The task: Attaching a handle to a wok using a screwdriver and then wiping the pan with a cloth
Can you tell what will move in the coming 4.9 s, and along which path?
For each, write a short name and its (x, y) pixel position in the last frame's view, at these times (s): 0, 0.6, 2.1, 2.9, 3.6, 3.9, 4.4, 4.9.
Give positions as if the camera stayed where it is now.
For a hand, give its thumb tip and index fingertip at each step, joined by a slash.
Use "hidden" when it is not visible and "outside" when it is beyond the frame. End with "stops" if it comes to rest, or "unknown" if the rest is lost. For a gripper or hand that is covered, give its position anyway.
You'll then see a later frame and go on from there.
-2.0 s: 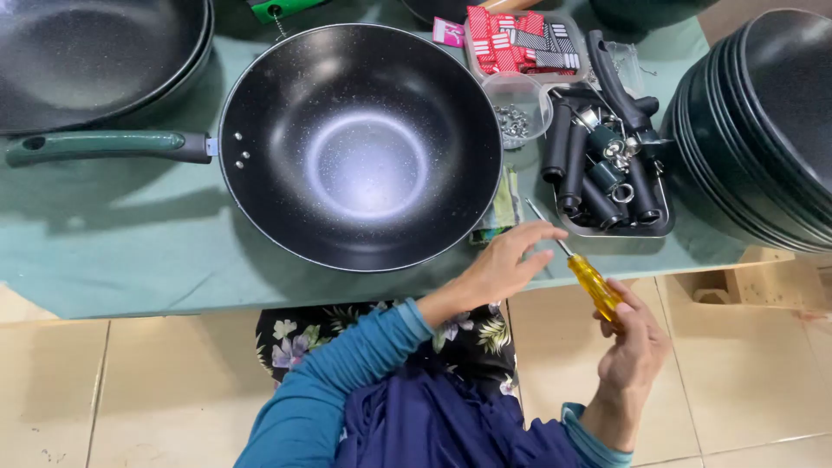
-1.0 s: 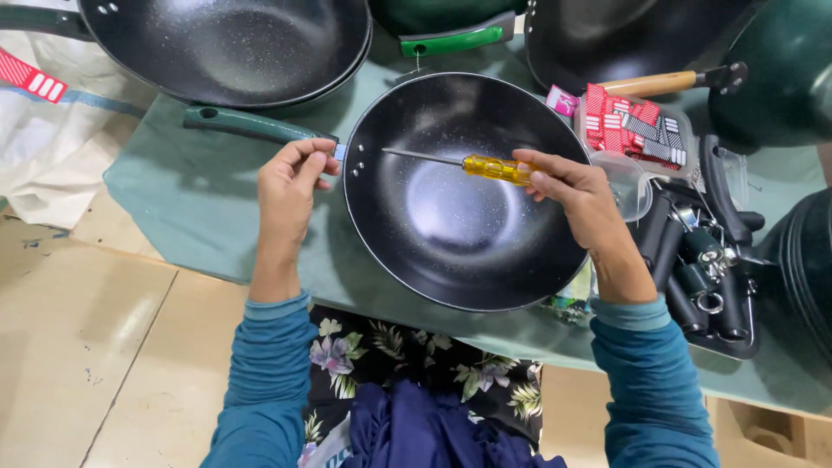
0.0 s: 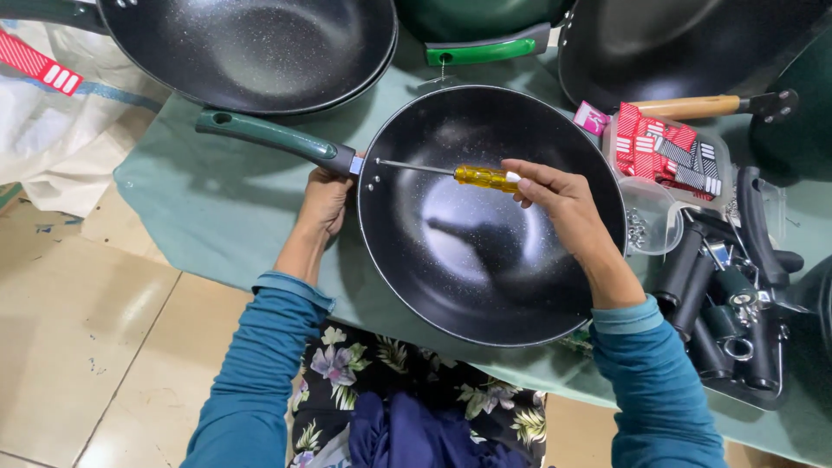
right hand: (522, 184)/(512, 163) (524, 185)/(526, 147) (526, 189)/(525, 175) (531, 183)/(527, 171) (525, 188)/(528, 166) (526, 186)/(525, 168) stops

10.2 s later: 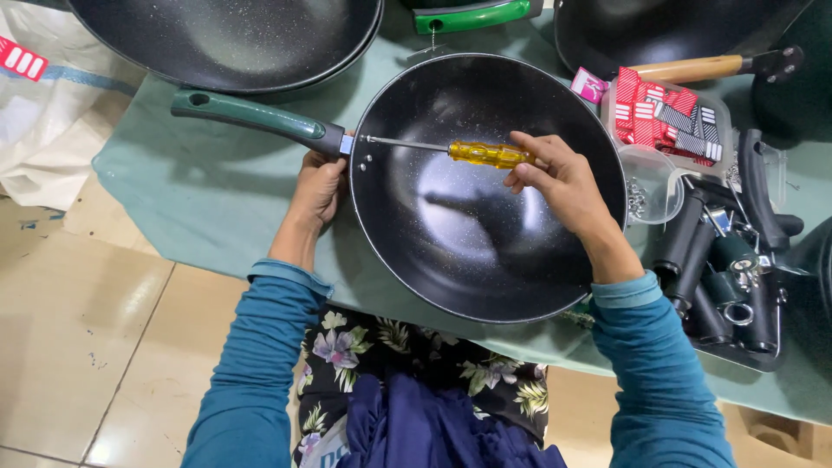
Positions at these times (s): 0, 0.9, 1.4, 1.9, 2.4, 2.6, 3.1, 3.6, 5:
left hand: (361, 153)/(354, 136) (358, 159)/(356, 155) stops
right hand: (520, 165)/(516, 135) (515, 171)/(511, 148) (512, 173)/(510, 151) (512, 170)/(510, 158) (521, 163)/(519, 133) (523, 155)/(519, 150) (525, 156)/(521, 150) (523, 163)/(520, 149) (524, 160)/(514, 157)

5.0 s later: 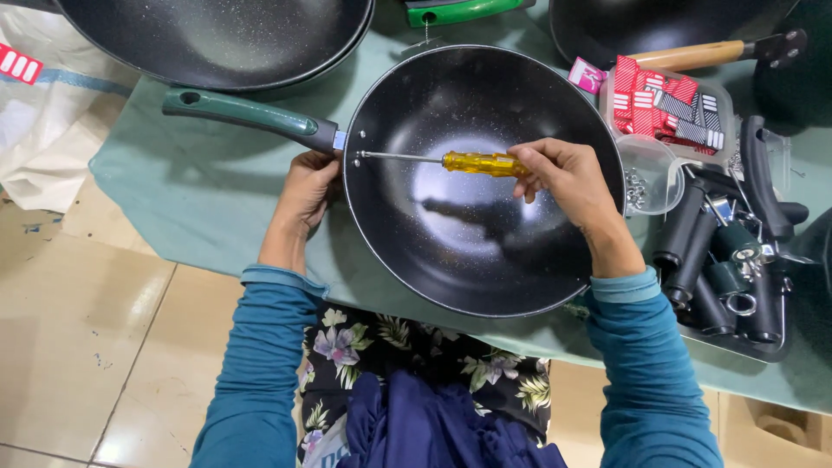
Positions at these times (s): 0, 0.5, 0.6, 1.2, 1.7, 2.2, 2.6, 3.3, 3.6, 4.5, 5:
right hand: (520, 153)/(510, 150) (521, 159)/(514, 148) (518, 163)/(514, 143) (512, 166)/(512, 146) (517, 164)/(515, 148) (519, 160)/(517, 146) (518, 160)/(516, 141) stops

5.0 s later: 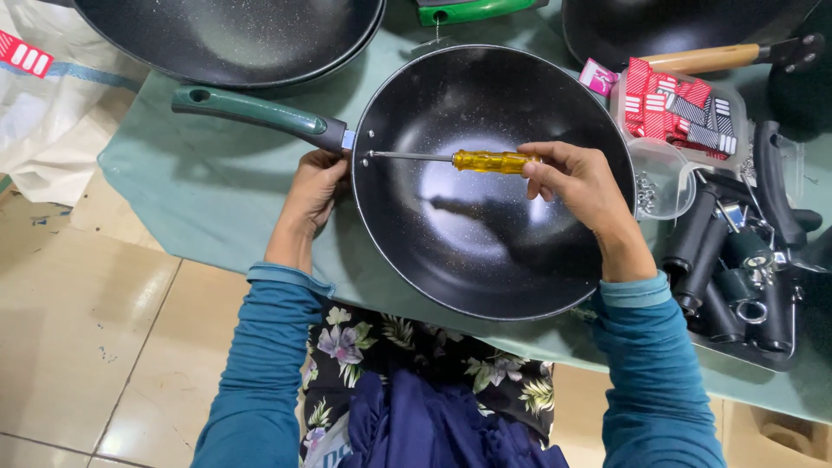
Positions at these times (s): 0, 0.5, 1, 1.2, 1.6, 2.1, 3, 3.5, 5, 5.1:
right hand: (525, 168)/(519, 151) (525, 171)/(520, 153) (520, 179)/(517, 155) (519, 178)/(516, 158) (517, 183)/(517, 157) (517, 184)/(515, 166) (516, 183)/(512, 161) (527, 179)/(521, 144) (524, 174)/(525, 145) (527, 169)/(526, 149)

